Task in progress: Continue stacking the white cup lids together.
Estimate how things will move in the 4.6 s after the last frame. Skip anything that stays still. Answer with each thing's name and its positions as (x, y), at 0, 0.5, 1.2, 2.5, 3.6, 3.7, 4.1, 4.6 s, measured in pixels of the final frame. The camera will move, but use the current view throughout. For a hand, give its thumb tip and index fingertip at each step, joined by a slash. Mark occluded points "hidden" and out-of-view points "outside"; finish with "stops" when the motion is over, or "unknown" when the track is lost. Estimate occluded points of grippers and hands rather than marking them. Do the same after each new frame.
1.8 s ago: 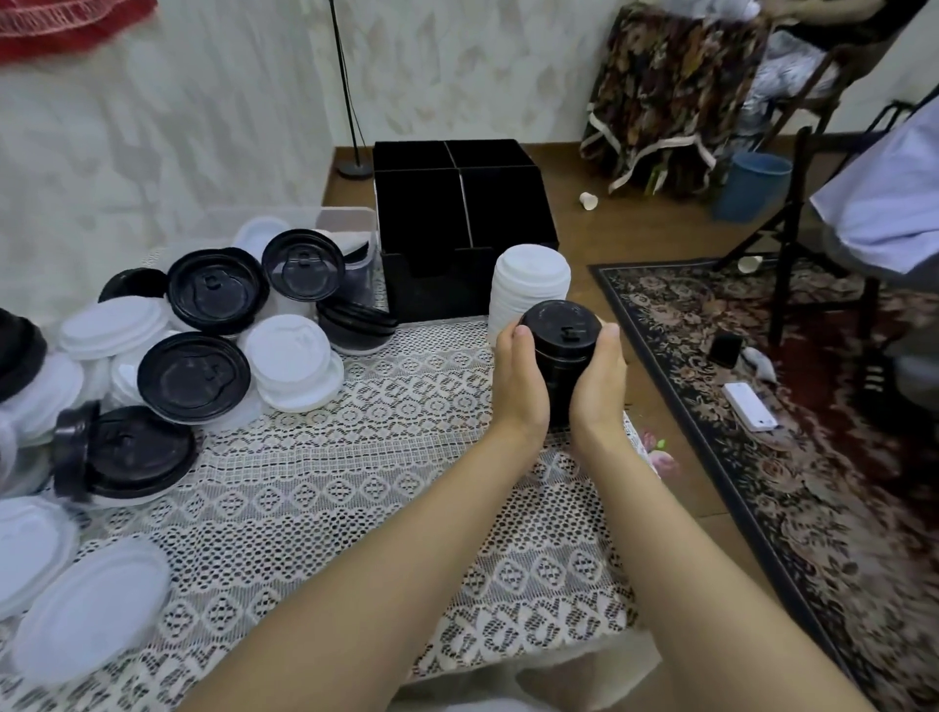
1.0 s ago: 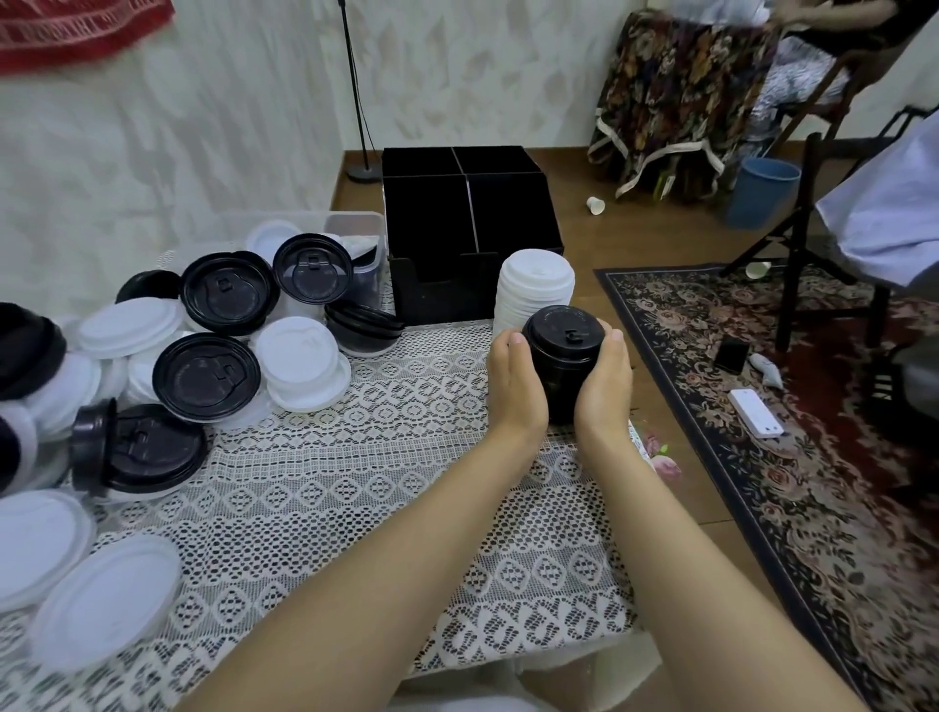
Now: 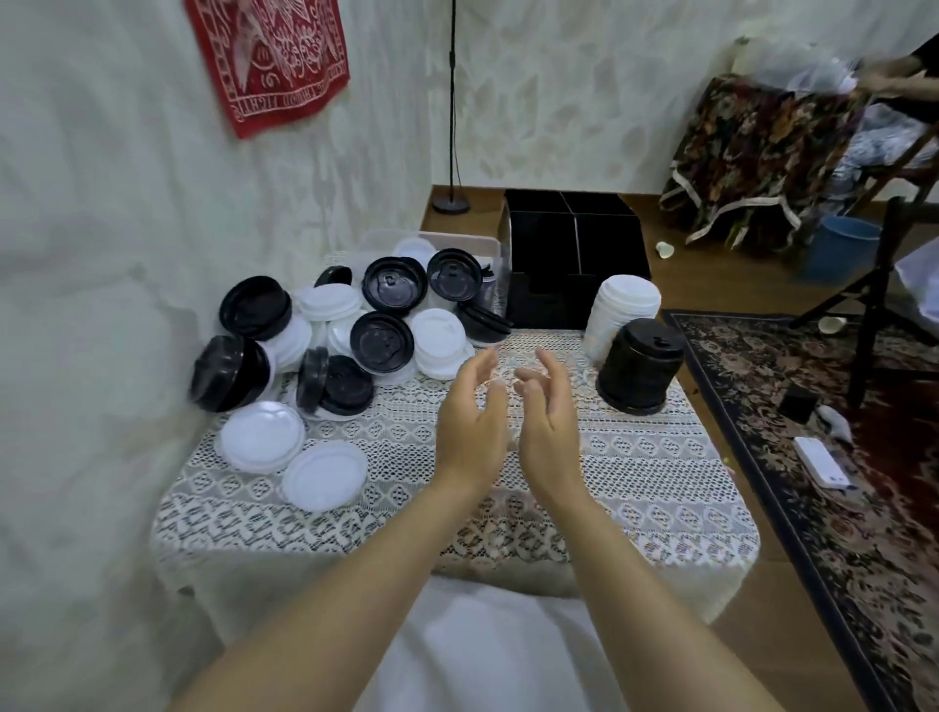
white cup lid: (324, 476) (345, 475) (400, 416) (471, 407) stops
white cup lid: (437, 332) (437, 332) (437, 332) (437, 332) (465, 347) (469, 352) (477, 357) (486, 356)
left hand: (498, 378)/(500, 347) (363, 473)/(366, 446) (381, 427)/(388, 418) (464, 419)/(453, 375) (443, 351)/(449, 351) (444, 354)/(450, 353) (453, 352)/(454, 354) (455, 365)/(463, 361)
right hand: (529, 378)/(532, 345) (373, 450)/(367, 418) (432, 429)/(427, 399) (481, 413)/(499, 376) (503, 370)/(495, 342) (503, 370)/(500, 338) (489, 361)/(498, 339) (499, 353)/(506, 337)

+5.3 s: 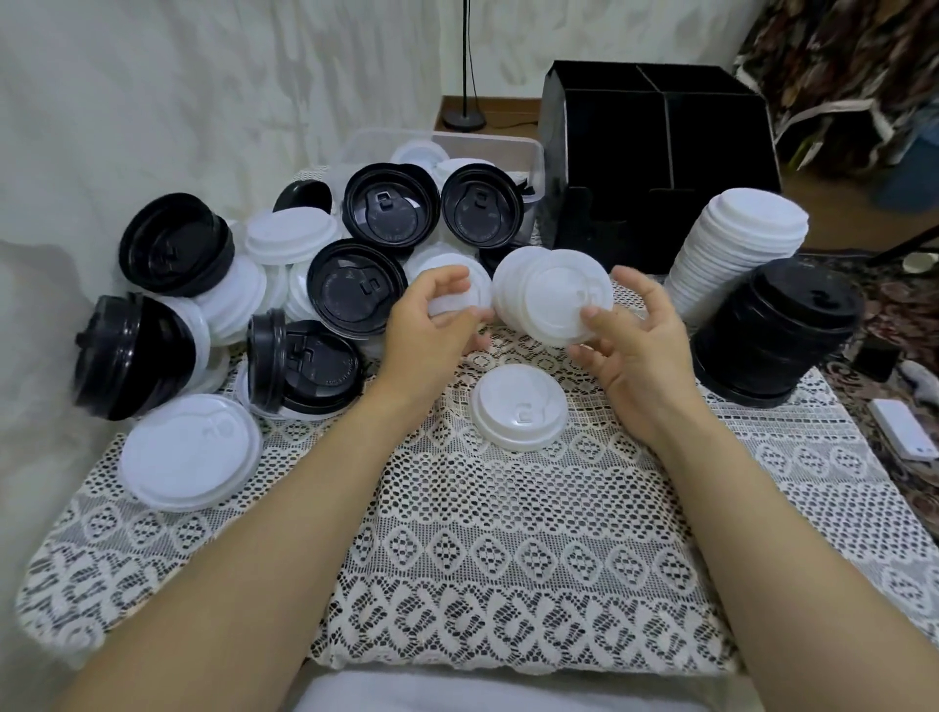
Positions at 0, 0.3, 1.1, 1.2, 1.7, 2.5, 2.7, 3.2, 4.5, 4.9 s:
white cup lid: (566, 297) (561, 296) (530, 378) (525, 389) (518, 400) (518, 378) stops
left hand: (474, 308)/(471, 273) (541, 366)/(516, 279) (534, 431)/(523, 319) (516, 438)/(518, 324) (519, 447)/(516, 331) (514, 410)/(504, 325) (518, 410)/(507, 326) (517, 410)/(510, 324) (517, 421)/(514, 324) (518, 420)/(515, 325)
right hand: (579, 309)/(606, 268) (570, 313)/(591, 260) (524, 436)/(517, 328) (524, 453)/(508, 352) (520, 446)/(499, 362) (520, 416)/(512, 341) (520, 389)/(521, 323) (539, 328)/(532, 243) (522, 333)/(531, 255) (516, 324)/(532, 242)

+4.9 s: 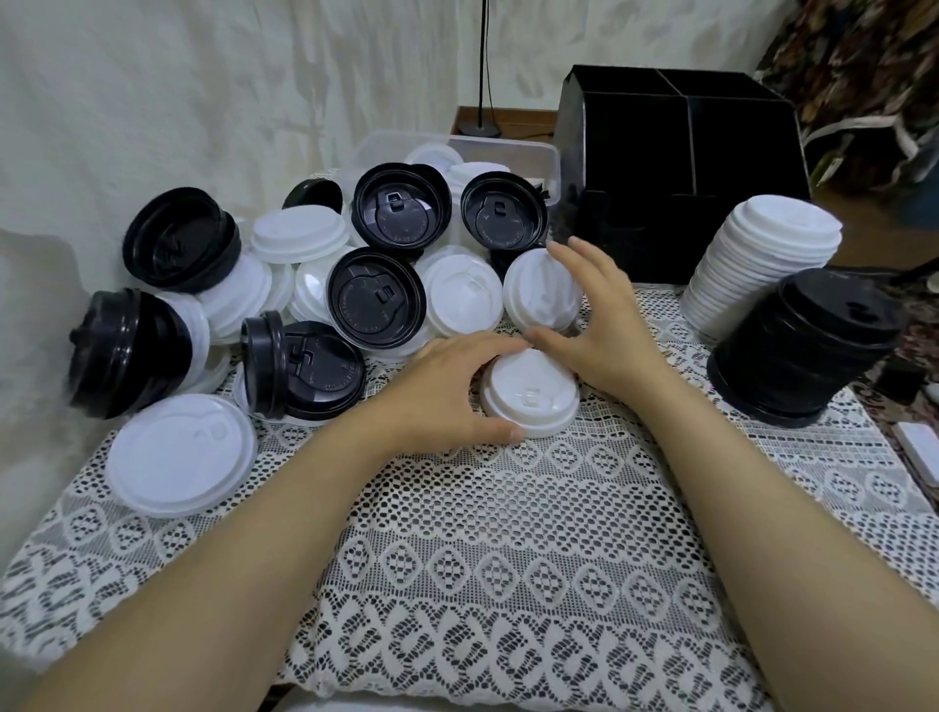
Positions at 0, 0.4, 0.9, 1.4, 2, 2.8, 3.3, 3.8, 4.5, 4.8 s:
white cup lid: (541, 291) (553, 295) (517, 367) (515, 374) (512, 386) (512, 386) (512, 386) (512, 386) hidden hidden
white cup lid: (464, 294) (464, 294) (464, 294) (464, 294) (463, 289) (455, 283) (517, 296) (517, 320) (522, 365) (516, 379)
black cup lid: (377, 298) (377, 298) (377, 298) (377, 298) (362, 279) (335, 278) (350, 309) (354, 296) stops
left hand: (527, 433)/(527, 332) (529, 434)/(526, 332) (517, 423)/(497, 286) (481, 363)/(504, 307) (481, 339)/(446, 249) (469, 327)/(443, 278) (506, 337)/(504, 275) (477, 308)/(503, 272) (458, 295)/(477, 280) (449, 296)/(470, 281)
right hand: (527, 331)/(547, 246) (541, 340)/(555, 248) (525, 413)/(499, 322) (523, 416)/(491, 331) (517, 437)/(489, 336) (515, 439)/(490, 331) (570, 334)/(541, 270) (522, 385)/(532, 266) (518, 418)/(502, 319) (511, 429)/(491, 330)

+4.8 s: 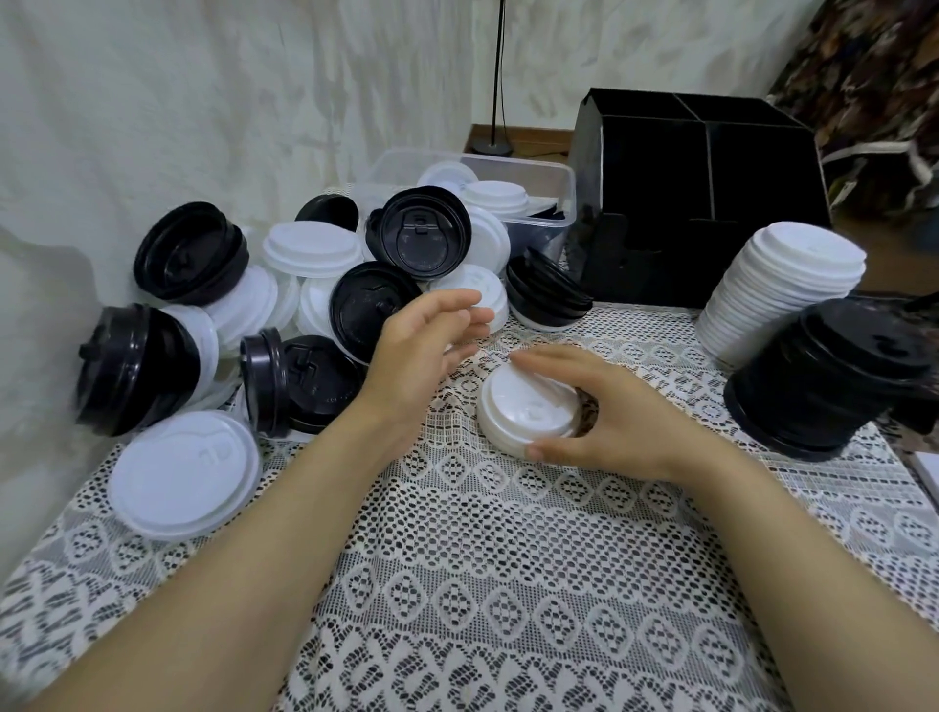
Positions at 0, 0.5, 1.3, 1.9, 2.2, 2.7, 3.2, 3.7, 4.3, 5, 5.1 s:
white cup lid: (469, 291) (473, 298) (471, 314) (532, 328) (540, 312) (543, 357) (536, 387) (532, 397) (535, 410) stops
black cup lid: (374, 310) (340, 294) (339, 295) (376, 315) (376, 315) (376, 315) (376, 315) (376, 315) (376, 315) (325, 316) (321, 314)
left hand: (463, 315)/(485, 301) (460, 343)/(459, 284) (491, 348)/(461, 293) (519, 368)/(517, 279) (495, 336)/(496, 280) (482, 359)/(520, 302) (479, 339)/(519, 321) (513, 403)/(534, 341) (495, 358)/(500, 322) (482, 352)/(452, 296) (484, 345)/(454, 297)
right hand: (523, 453)/(504, 350) (522, 459)/(502, 352) (526, 456)/(502, 358) (575, 329)/(556, 292) (595, 347)/(595, 310) (532, 428)/(534, 302) (530, 441)/(508, 339) (527, 453)/(502, 358) (523, 458)/(501, 361) (533, 393)/(524, 335) (551, 372)/(537, 322)

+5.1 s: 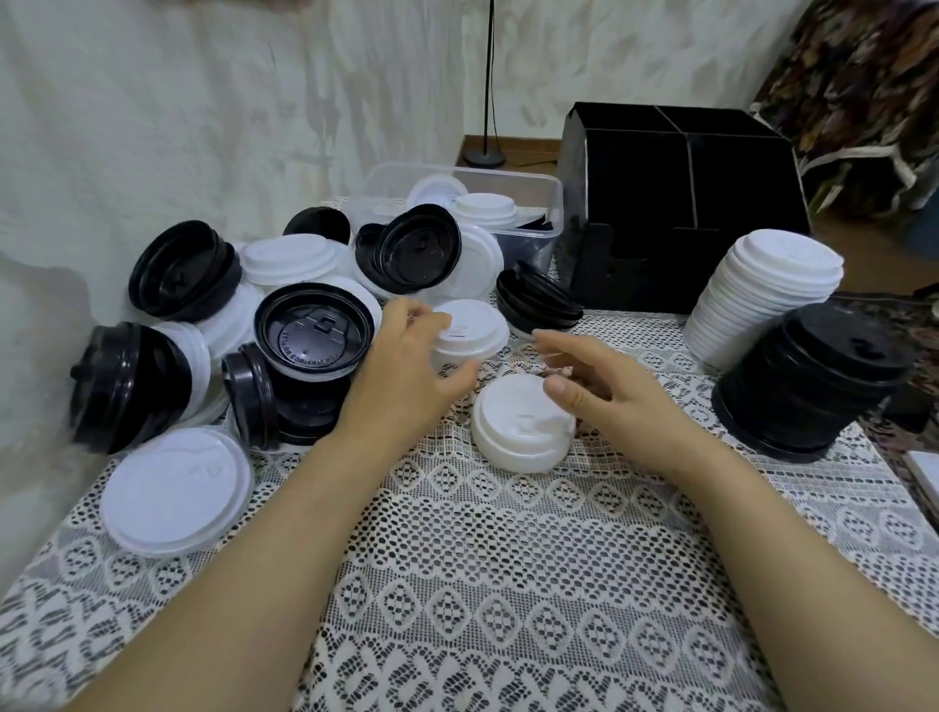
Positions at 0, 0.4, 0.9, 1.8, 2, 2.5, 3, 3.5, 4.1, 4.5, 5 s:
white cup lid: (468, 329) (524, 335) (538, 375) (524, 413) (522, 412) (522, 411) (522, 411) (522, 411) (522, 411) hidden hidden
white cup lid: hidden hidden hidden (428, 351) (428, 351) (435, 357) (426, 358) (454, 333) (525, 387) (524, 404) (523, 407)
black cup lid: (312, 329) (339, 339) (357, 346) (357, 346) (357, 346) (323, 306) (310, 307) (319, 305) (407, 350) stops
left hand: (474, 355)/(445, 308) (534, 384)/(504, 328) (507, 407)/(512, 337) (520, 450)/(517, 358) (518, 452)/(518, 357) (450, 363)/(444, 304) (441, 378)/(421, 329) (490, 353)/(461, 293) (540, 439)/(533, 341) (527, 456)/(534, 367) (534, 456)/(520, 359)
right hand: (539, 380)/(526, 331) (536, 374)/(549, 289) (548, 445)/(547, 347) (515, 447)/(510, 349) (523, 446)/(514, 353) (527, 450)/(510, 357) (527, 447)/(510, 359) (533, 458)/(511, 363) (537, 444)/(528, 338) (538, 456)/(517, 355) (535, 436)/(515, 358)

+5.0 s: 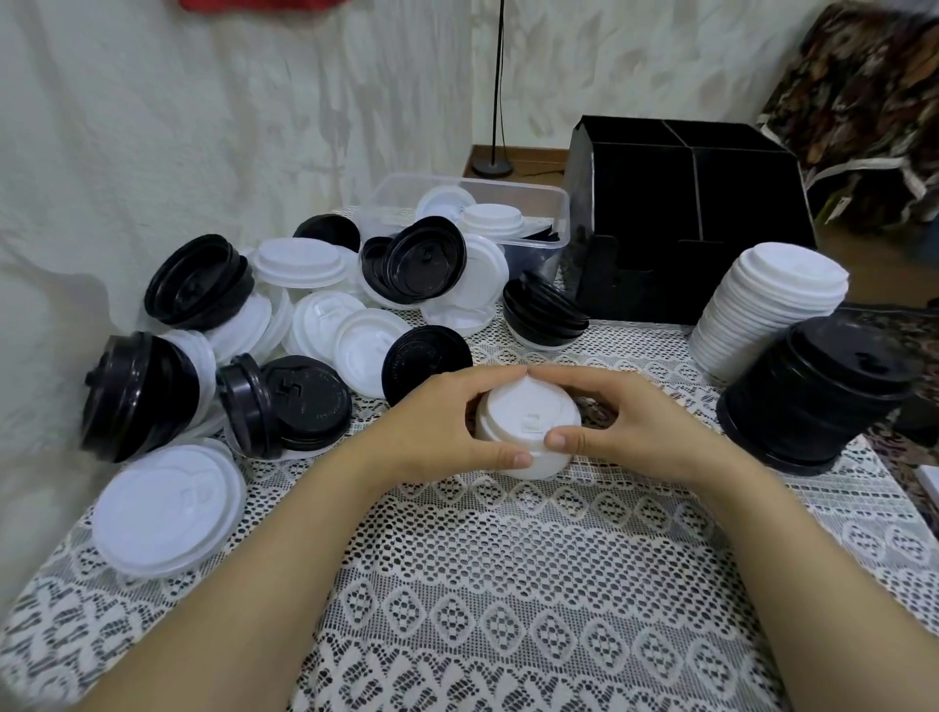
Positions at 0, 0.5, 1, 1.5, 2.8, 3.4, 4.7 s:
white cup lid: (368, 351) (368, 351) (368, 351) (368, 351) (405, 310) (528, 357) (557, 338)
left hand: (538, 465)/(526, 368) (536, 462)/(522, 374) (529, 459)/(522, 366) (456, 357)/(491, 336) (363, 296)/(366, 265) (489, 346)/(496, 324) (426, 341)/(424, 304)
right hand: (539, 444)/(521, 366) (539, 451)/(520, 373) (531, 449)/(525, 384) (521, 507)/(500, 364) (517, 493)/(498, 376) (528, 405)/(529, 318) (566, 374)/(560, 304)

